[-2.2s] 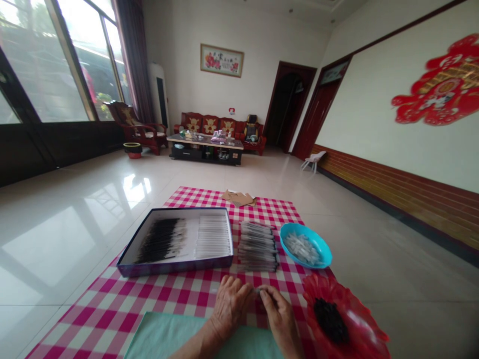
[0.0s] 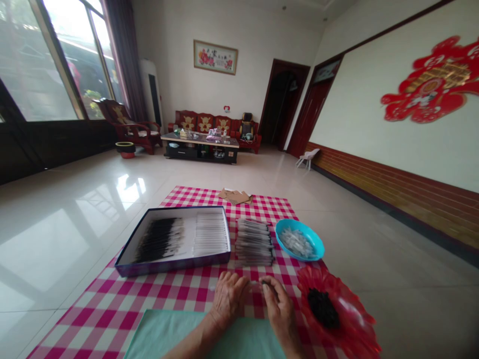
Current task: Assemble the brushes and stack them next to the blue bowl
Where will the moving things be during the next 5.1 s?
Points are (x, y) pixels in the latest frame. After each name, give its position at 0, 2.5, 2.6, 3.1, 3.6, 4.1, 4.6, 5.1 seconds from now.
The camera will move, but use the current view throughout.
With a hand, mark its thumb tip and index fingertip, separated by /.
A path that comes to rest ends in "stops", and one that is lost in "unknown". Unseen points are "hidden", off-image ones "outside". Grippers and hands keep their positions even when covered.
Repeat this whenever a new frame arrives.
clear plastic pen-like brush tube: (250, 285) (182, 273) (170, 260) (135, 242) (183, 261) (248, 287) (243, 285) (250, 286)
left hand: (248, 285)/(248, 288) (211, 267)/(211, 273) (198, 256)/(197, 262) (155, 242)/(156, 248) unknown

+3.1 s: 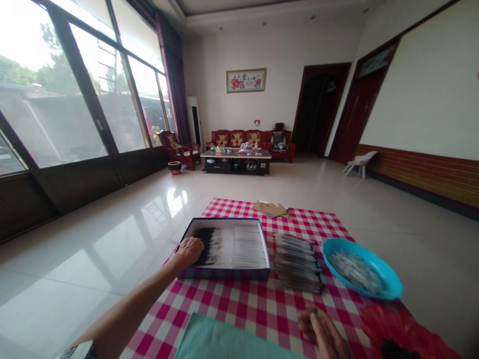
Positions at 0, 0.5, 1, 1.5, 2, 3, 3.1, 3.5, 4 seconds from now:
clear plastic pen-like brush tube: (184, 247) (224, 271) (294, 313) (287, 311) (295, 313) (301, 323) (301, 316) (303, 324) (300, 334)
right hand: (317, 316)/(308, 312) (314, 316)/(305, 312) (319, 318)/(307, 315) (317, 319)/(310, 316) (314, 317)/(307, 314) (317, 317)/(308, 313) (315, 314)/(306, 311) (322, 320)/(311, 313) (341, 306)/(331, 297)

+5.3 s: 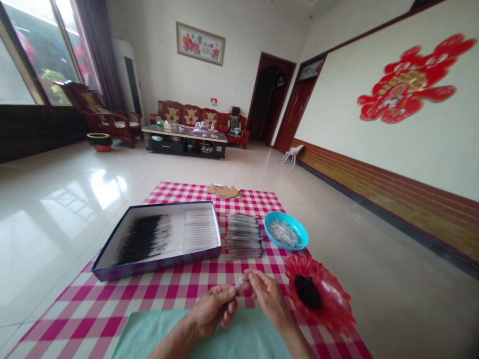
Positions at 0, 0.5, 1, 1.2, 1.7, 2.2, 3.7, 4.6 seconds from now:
clear plastic pen-like brush tube: (235, 289) (238, 293) (202, 242) (202, 243) hidden hidden hidden hidden
clear plastic pen-like brush tube: hidden hidden hidden (245, 256) (243, 258) (232, 281) (228, 281) (227, 286)
left hand: (236, 288)/(240, 298) (238, 293)/(236, 299) (207, 241)/(211, 240) (211, 243)/(214, 242) (223, 273)/(227, 276) (224, 292)/(229, 293) (231, 281)/(233, 284) (234, 283)/(233, 286)
right hand: (253, 272)/(246, 271) (249, 281)/(245, 284) (246, 284)/(242, 280) (247, 284)/(242, 281) (248, 271)/(243, 257) (248, 278)/(242, 274) (246, 279)/(243, 274) (247, 278)/(244, 278)

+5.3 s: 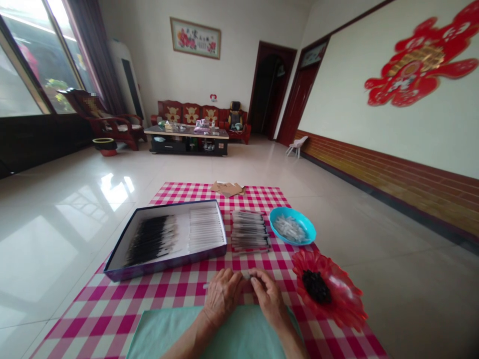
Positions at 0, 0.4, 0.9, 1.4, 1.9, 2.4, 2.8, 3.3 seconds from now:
right hand: (254, 278)/(251, 273) (254, 275)/(250, 275) (254, 274)/(250, 275) (253, 274)/(250, 278) (253, 274)/(250, 274) (290, 273)/(284, 267) (317, 281)/(313, 272) (255, 284)/(252, 280)

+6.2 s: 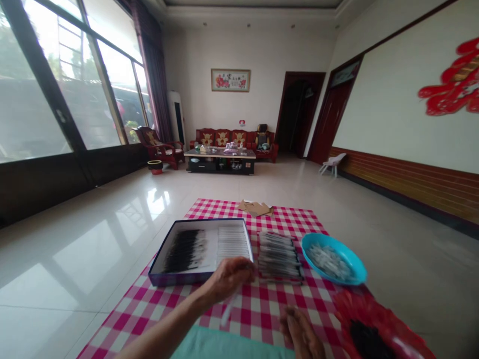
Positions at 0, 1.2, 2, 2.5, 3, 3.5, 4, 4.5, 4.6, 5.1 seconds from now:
clear plastic pen-like brush tube: (233, 297) (275, 319) (247, 307) (253, 307) (255, 310) (256, 322) (229, 256) hidden hidden hidden
clear plastic pen-like brush tube: hidden hidden hidden hidden hidden hidden hidden (280, 282) (279, 283) (264, 296)
left hand: (250, 272)/(256, 271) (271, 322)/(275, 327) (257, 312)/(254, 330) (258, 306)/(262, 310) (261, 311)/(261, 317) (265, 316)/(265, 322) (236, 260)/(240, 261) (240, 257)/(244, 257) (241, 257)/(246, 257) (257, 299)/(264, 296)
right hand: (291, 318)/(286, 309) (293, 315)/(285, 310) (311, 310)/(304, 303) (326, 270)/(323, 266) (332, 253)/(330, 249) (286, 303)/(284, 293) (287, 306)/(282, 296) (285, 296)/(277, 283) (284, 292)/(274, 279) (281, 302)/(269, 299)

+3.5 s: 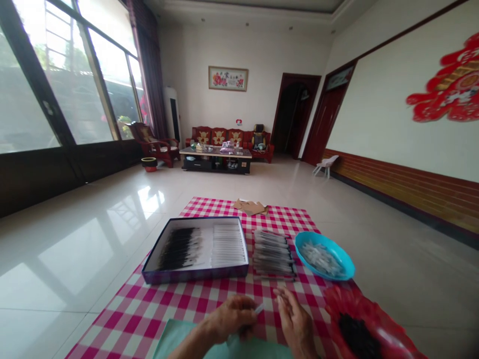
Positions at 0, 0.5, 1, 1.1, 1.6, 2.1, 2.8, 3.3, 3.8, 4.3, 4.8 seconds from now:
clear plastic pen-like brush tube: (250, 317) (224, 253) hidden hidden hidden hidden hidden hidden hidden hidden hidden
clear plastic pen-like brush tube: hidden hidden (274, 278) (273, 279) (258, 292) (264, 297) (253, 303) stops
left hand: (259, 311)/(259, 317) (231, 258)/(235, 258) (235, 254)/(239, 255) (236, 254)/(241, 254) (252, 295)/(258, 291) (243, 301)/(251, 302) (259, 303)/(263, 307) (261, 303)/(260, 309) stops
right hand: (279, 298)/(278, 289) (280, 301)/(275, 292) (278, 292)/(270, 279) (277, 288)/(268, 275) (275, 297)/(263, 295) (282, 295)/(279, 290) (273, 296)/(271, 305) (273, 305)/(271, 299) (273, 305)/(270, 299) stops

